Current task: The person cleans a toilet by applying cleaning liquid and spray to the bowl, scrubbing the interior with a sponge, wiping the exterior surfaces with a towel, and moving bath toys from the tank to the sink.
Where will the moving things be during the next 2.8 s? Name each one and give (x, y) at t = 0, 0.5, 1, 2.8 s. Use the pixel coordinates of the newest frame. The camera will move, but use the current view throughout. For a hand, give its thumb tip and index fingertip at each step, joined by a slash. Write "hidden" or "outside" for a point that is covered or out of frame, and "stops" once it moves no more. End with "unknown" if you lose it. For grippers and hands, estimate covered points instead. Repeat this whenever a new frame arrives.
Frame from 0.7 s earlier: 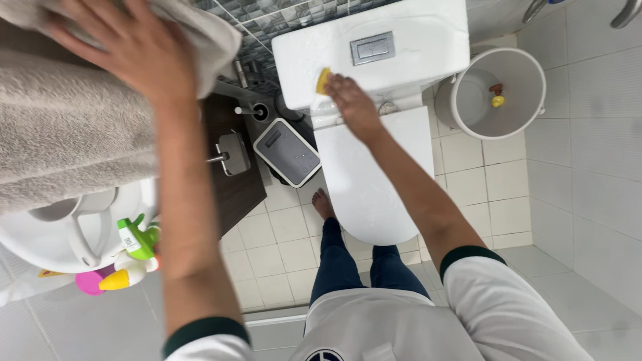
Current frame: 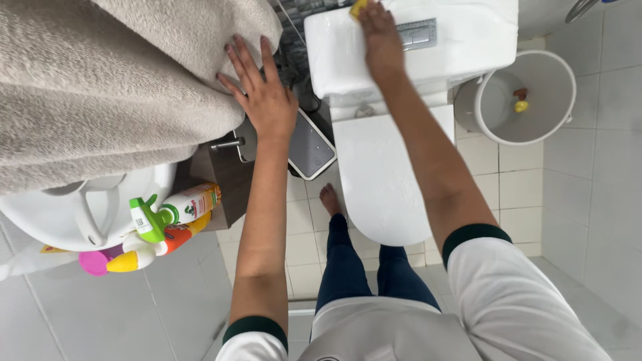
yellow sponge: (359, 9) (483, 15) (501, 15) (491, 58)
left hand: (275, 91)/(261, 39) (331, 117)/(323, 83) (373, 131)/(363, 89) (384, 215)/(379, 194)
right hand: (371, 41)/(356, 21) (491, 30)/(482, 11) (504, 38)/(496, 22) (489, 80)/(487, 64)

